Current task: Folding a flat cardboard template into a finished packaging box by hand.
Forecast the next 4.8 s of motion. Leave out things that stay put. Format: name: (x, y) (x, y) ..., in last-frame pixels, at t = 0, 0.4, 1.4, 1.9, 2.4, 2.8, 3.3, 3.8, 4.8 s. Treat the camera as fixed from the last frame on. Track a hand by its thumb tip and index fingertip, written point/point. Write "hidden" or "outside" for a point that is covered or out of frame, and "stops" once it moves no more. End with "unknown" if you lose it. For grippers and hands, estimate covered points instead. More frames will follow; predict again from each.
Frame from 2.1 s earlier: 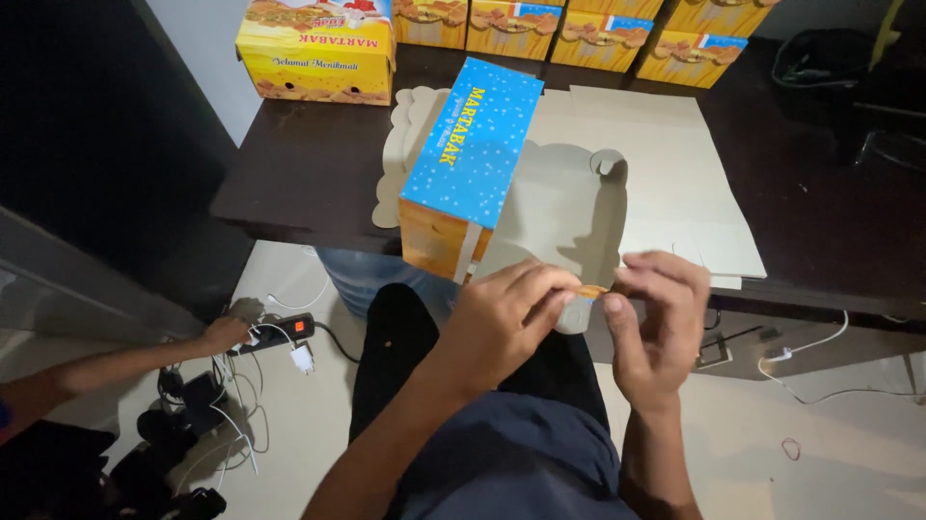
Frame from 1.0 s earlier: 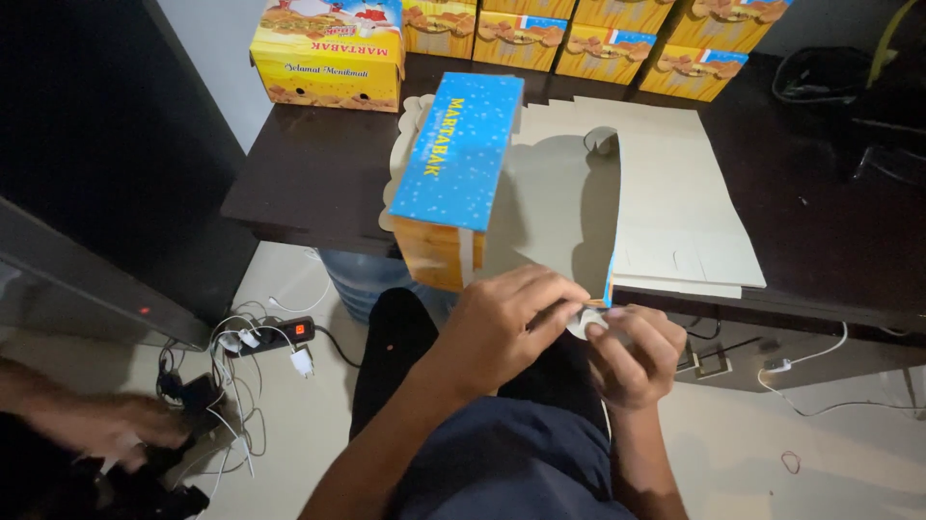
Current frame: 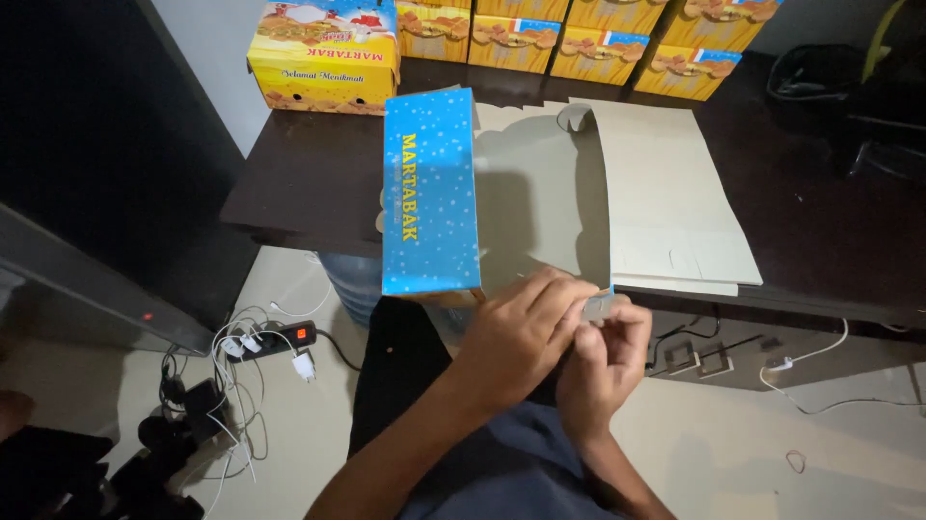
blue and yellow Martabak cardboard box: (499, 205) (482, 208) (461, 234) (446, 249) (443, 251) (446, 251) (437, 252) (443, 262) (451, 265)
left hand: (578, 304)/(594, 289) (570, 301)/(588, 285) (567, 302)/(583, 291) (559, 314)/(576, 289) (565, 314)/(566, 303) (553, 318)/(561, 303) (547, 309)/(565, 291) (570, 304)/(581, 302) (584, 305)/(590, 293)
right hand: (590, 328)/(598, 320) (598, 314)/(601, 315) (588, 310)/(592, 311) (586, 310)/(584, 320) (578, 310)/(581, 328) (579, 314)/(580, 328) (571, 315)/(577, 317) (583, 307)/(587, 315) (596, 309)/(598, 321)

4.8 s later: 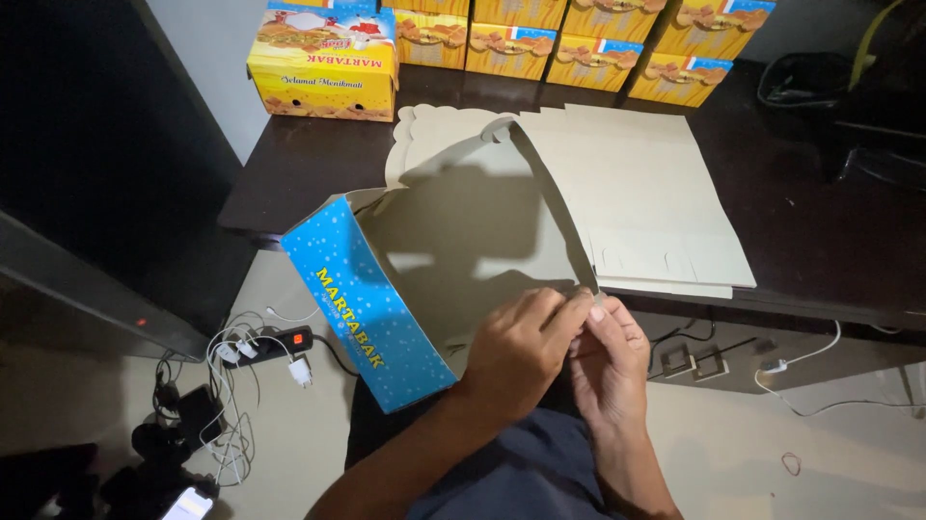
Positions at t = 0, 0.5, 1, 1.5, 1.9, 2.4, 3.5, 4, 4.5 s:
left hand: (580, 306)/(586, 294) (582, 312)/(593, 301) (580, 311)/(590, 313) (575, 316)/(595, 306) (584, 313)/(594, 309) (576, 318)/(590, 321) (588, 317)/(597, 311) (588, 314)/(596, 318) (584, 306)/(590, 317)
right hand: (592, 310)/(594, 322) (592, 313)/(595, 327) (594, 317)/(604, 340) (595, 310)/(597, 323) (594, 312)/(597, 327) (600, 317)/(603, 330) (599, 317)/(608, 328) (594, 317)/(600, 316) (596, 313)/(599, 320)

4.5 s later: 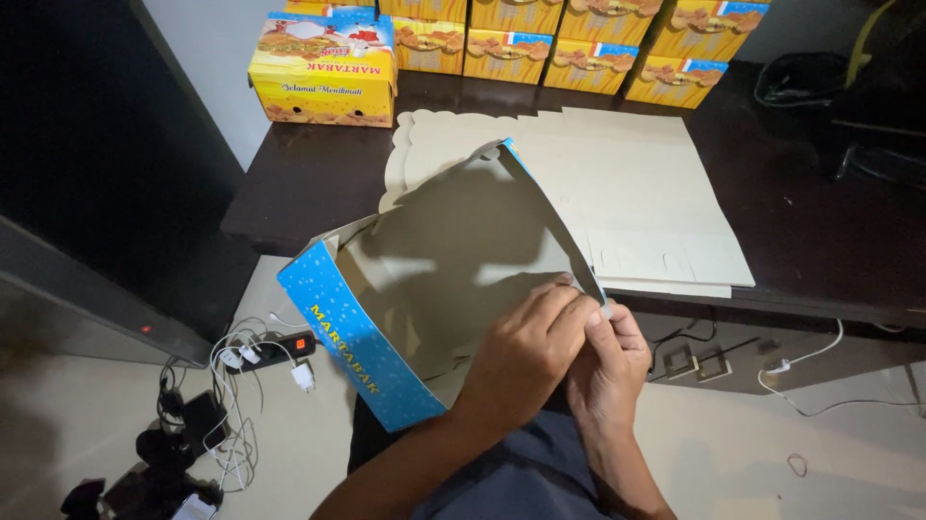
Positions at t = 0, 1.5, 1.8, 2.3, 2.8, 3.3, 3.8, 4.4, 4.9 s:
blue and yellow Martabak cardboard box: (449, 285) (439, 283) (438, 281) (439, 282) (435, 284) (434, 282) (428, 289) (434, 294) (436, 292)
left hand: (580, 306)/(586, 317) (575, 320)/(585, 315) (574, 308)/(582, 310) (580, 308)/(581, 311) (571, 316)/(583, 310) (564, 304)/(576, 305) (566, 315)/(562, 315) (563, 327)/(566, 324) (560, 317)/(562, 317)
right hand: (594, 314)/(597, 320) (587, 316)/(591, 329) (590, 317)/(591, 325) (582, 321)/(591, 331) (581, 316)/(587, 329) (573, 321)/(584, 319) (569, 326)/(598, 314) (552, 348)/(589, 289) (557, 349)/(587, 286)

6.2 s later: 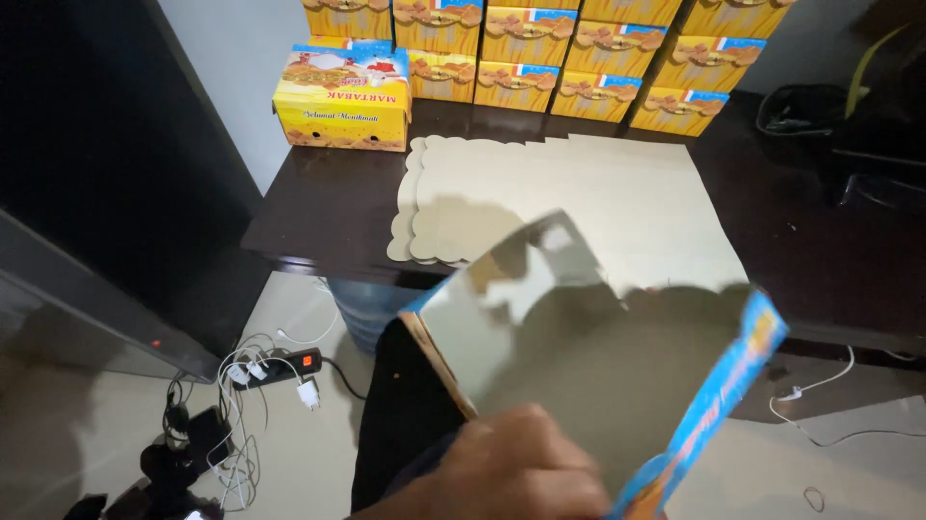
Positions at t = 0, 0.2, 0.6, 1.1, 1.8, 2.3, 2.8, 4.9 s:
blue and yellow Martabak cardboard box: (586, 368) (568, 360) (524, 356) (556, 385) (553, 407) (550, 394) (532, 395) (605, 443)
left hand: (578, 511)/(598, 498) (421, 357)/(439, 347) (387, 302)/(431, 296) (516, 388)/(506, 335) (549, 393)/(528, 371) (534, 376)/(517, 346) (500, 361)/(484, 310) outside/(542, 494)
right hand: (617, 378)/(612, 363) (635, 391)/(611, 376) (615, 373)/(594, 364) (656, 407)/(652, 350) (633, 382)/(616, 385) (626, 395)/(632, 326) (598, 413)/(559, 407) unknown

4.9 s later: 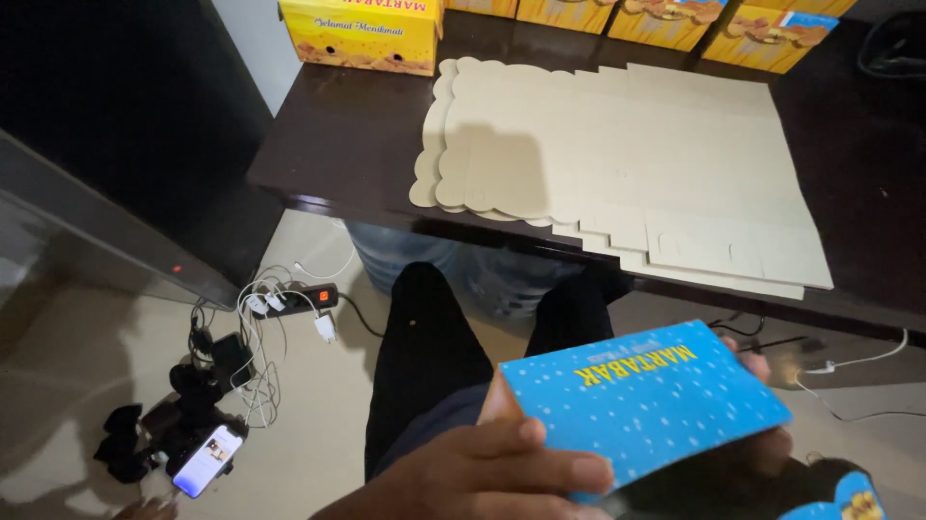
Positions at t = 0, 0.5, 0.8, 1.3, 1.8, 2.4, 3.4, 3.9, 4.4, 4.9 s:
blue and yellow Martabak cardboard box: (666, 441) (642, 419) (633, 411) (625, 380) (670, 73) (631, 103) (652, 81) (667, 84) (667, 78) (676, 83)
left hand: outside/(583, 485) (563, 388)/(571, 377) (523, 429)/(536, 378) (552, 410)/(501, 382) outside/(559, 18) (583, 22)/(548, 54) (561, 81)/(580, 19) (567, 91)/(591, 22) (576, 87)/(590, 15) (575, 87)/(593, 45)

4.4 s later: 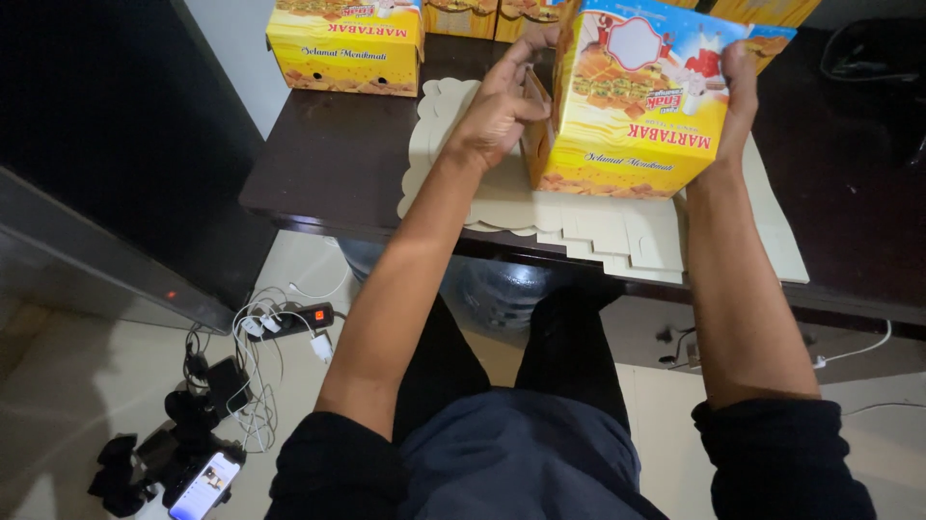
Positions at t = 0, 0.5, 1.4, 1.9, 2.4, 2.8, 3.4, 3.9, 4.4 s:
blue and yellow Martabak cardboard box: (631, 98) (640, 102) (640, 99) (633, 97) (620, 102) (601, 105) (602, 123) stops
left hand: (547, 109)/(555, 42) (547, 108)/(561, 69) (558, 73)/(565, 52) (553, 76)/(563, 48) (549, 60)/(556, 58) (538, 52)/(534, 78) (544, 67)/(521, 109) (543, 58)/(536, 48) (559, 59)/(532, 50)
right hand: (730, 48)/(692, 50) (763, 52)/(752, 68) (770, 51)/(764, 46) (745, 44)/(715, 37) (714, 47)/(688, 50) (672, 61)/(651, 81) (653, 78)/(644, 97) (658, 70)/(642, 99) (677, 58)/(649, 87)

